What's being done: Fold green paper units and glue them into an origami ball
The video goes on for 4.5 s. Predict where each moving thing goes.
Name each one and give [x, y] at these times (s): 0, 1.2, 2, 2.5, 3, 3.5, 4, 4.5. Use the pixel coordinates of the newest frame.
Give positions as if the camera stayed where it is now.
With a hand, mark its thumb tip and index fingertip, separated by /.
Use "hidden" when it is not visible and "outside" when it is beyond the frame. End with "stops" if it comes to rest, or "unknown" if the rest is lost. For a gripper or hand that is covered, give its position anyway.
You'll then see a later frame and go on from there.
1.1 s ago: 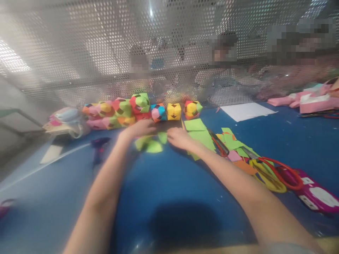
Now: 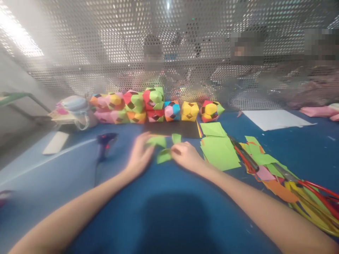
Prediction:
folded green paper unit: [164, 156] [164, 163] [165, 159] [168, 164] [170, 167] [165, 156] [167, 162] [168, 161]
folded green paper unit: [176, 138] [177, 145] [183, 155] [189, 159] [189, 160] [180, 165] [178, 171] [178, 169]
left hand: [152, 147]/[153, 138] [162, 166]/[164, 166] [162, 157]/[167, 153] [169, 171]/[170, 160] [165, 173]/[174, 162] [167, 164]/[167, 151] [171, 170]/[170, 154] [170, 169]/[170, 154]
right hand: [172, 151]/[171, 155] [181, 140]/[176, 138] [189, 152]/[186, 150] [191, 164]/[188, 153] [191, 166]/[183, 155] [189, 173]/[176, 159] [188, 174]/[175, 168] [186, 173]/[176, 166]

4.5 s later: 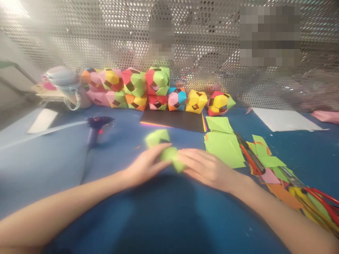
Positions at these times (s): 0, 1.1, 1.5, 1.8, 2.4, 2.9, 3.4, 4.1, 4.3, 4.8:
folded green paper unit: [169, 155] [166, 148] [169, 154] [170, 155] [170, 154] [166, 151] [167, 153] [169, 156] [169, 153] [166, 152]
folded green paper unit: [179, 164] [185, 152] [185, 151] [185, 151] [185, 151] [178, 151] [178, 152] [181, 151] [183, 149] [182, 154]
left hand: [169, 162]/[170, 146] [166, 157]/[166, 144] [171, 163]/[170, 149] [171, 163]/[169, 150] [171, 163]/[170, 151] [170, 158]/[168, 148] [171, 159]/[171, 149] [171, 164]/[174, 151] [169, 162]/[171, 149] [163, 159]/[168, 146]
right hand: [187, 168]/[177, 160] [187, 162]/[186, 148] [181, 158]/[188, 149] [180, 158]/[187, 149] [181, 156]/[189, 149] [181, 160]/[181, 147] [181, 160]/[180, 148] [180, 162]/[181, 143] [183, 159]/[183, 143] [185, 166]/[180, 146]

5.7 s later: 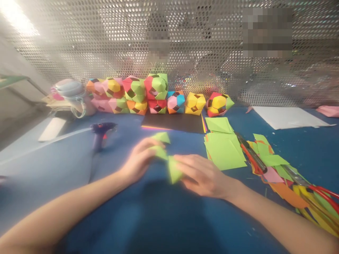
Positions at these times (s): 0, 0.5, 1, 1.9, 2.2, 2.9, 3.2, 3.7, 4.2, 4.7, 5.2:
folded green paper unit: [160, 152] [160, 154] [160, 153] [166, 163] [167, 163] [164, 158] [164, 158] [165, 159] [167, 158] stops
folded green paper unit: [174, 171] [174, 172] [175, 169] [180, 155] [179, 157] [181, 153] [181, 154] [181, 156] [180, 157] [180, 155] [181, 152]
left hand: [159, 150]/[160, 148] [160, 154]/[162, 151] [161, 156]/[165, 150] [169, 171]/[173, 160] [171, 169]/[173, 159] [167, 163]/[168, 153] [168, 163]/[169, 155] [168, 163]/[170, 154] [169, 164]/[172, 151] [170, 167]/[171, 149] [159, 151]/[162, 142]
right hand: [185, 178]/[174, 166] [182, 181]/[174, 163] [182, 177]/[178, 158] [186, 167]/[180, 153] [184, 165]/[178, 151] [186, 161]/[181, 148] [185, 163]/[181, 148] [184, 163]/[179, 149] [182, 164]/[178, 149] [182, 164]/[178, 148] [185, 160]/[179, 146]

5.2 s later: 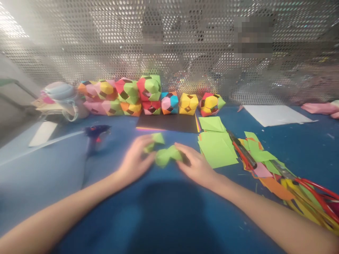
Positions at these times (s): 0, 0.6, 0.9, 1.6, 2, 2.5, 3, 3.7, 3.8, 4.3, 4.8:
folded green paper unit: [163, 158] [166, 162] [166, 161] [168, 158] [167, 159] [164, 168] [161, 171] [160, 177] [160, 178] [162, 172] [163, 175]
folded green paper unit: [175, 152] [176, 151] [174, 151] [176, 152] [176, 151] [174, 154] [171, 158] [171, 162] [170, 163] [171, 159] [172, 160]
folded green paper unit: [149, 147] [154, 148] [155, 149] [153, 148] [152, 149] [151, 149] [150, 150] [151, 152] [151, 153] [152, 153] [152, 156]
folded green paper unit: [158, 138] [158, 138] [162, 139] [162, 139] [162, 139] [161, 139] [159, 142] [158, 144] [159, 145] [160, 145] [159, 148]
left hand: [153, 152]/[156, 143] [150, 154]/[160, 138] [149, 154]/[164, 139] [153, 154]/[160, 138] [152, 155]/[159, 138] [151, 155]/[157, 138] [149, 156]/[157, 140] [151, 157]/[158, 141] [152, 158]/[158, 143] [153, 158]/[159, 143] [150, 163]/[161, 146]
right hand: [179, 160]/[173, 147] [174, 164]/[174, 144] [166, 169]/[170, 144] [172, 165]/[171, 147] [175, 166]/[173, 149] [177, 172]/[171, 159] [178, 170]/[170, 162] [179, 174]/[171, 162] [179, 175]/[170, 163] [179, 169]/[171, 158] [179, 172]/[171, 161]

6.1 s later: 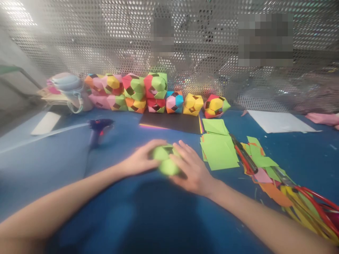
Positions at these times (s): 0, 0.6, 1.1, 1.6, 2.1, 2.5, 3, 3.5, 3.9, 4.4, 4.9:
folded green paper unit: [168, 167] [177, 164] [175, 160] [172, 159] [168, 159] [170, 159] [168, 163] [167, 166] [168, 166] [167, 169] [166, 173]
folded green paper unit: [175, 152] [179, 151] [179, 146] [176, 145] [174, 145] [178, 145] [176, 147] [174, 150] [174, 150] [173, 153] [173, 158]
folded green paper unit: [160, 154] [160, 158] [159, 158] [159, 154] [160, 153] [159, 152] [157, 153] [156, 156] [156, 157] [156, 159] [157, 161]
folded green paper unit: [168, 147] [169, 149] [169, 145] [167, 143] [166, 141] [165, 138] [165, 139] [164, 141] [164, 142] [163, 147] [164, 151]
left hand: [161, 161]/[166, 144] [158, 162]/[169, 146] [159, 150]/[167, 141] [154, 146]/[164, 140] [156, 147]/[165, 140] [157, 149]/[164, 139] [163, 156]/[166, 140] [162, 160]/[166, 144] [163, 164]/[166, 146] [166, 161]/[169, 146] [167, 164]/[171, 149]
right hand: [171, 176]/[170, 156] [181, 172]/[177, 152] [178, 169]/[179, 147] [177, 166]/[175, 145] unknown

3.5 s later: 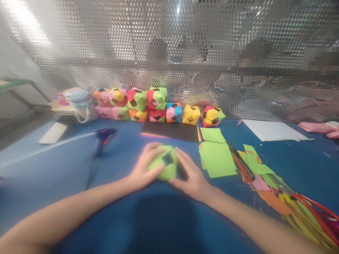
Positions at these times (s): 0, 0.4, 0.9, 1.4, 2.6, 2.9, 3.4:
folded green paper unit: [168, 173] [169, 173] [168, 176] [167, 180] stops
folded green paper unit: [174, 157] [175, 158] [173, 161] [173, 166] stops
folded green paper unit: [165, 149] [165, 150] [164, 155] [165, 158] stops
left hand: [163, 167]/[167, 152] [164, 171]/[167, 154] [167, 168]/[170, 154] [168, 171]/[171, 157] [166, 169]/[171, 158] stops
right hand: [171, 181]/[176, 151] [172, 182]/[176, 151] [172, 183]/[172, 154] [172, 187]/[172, 157] stops

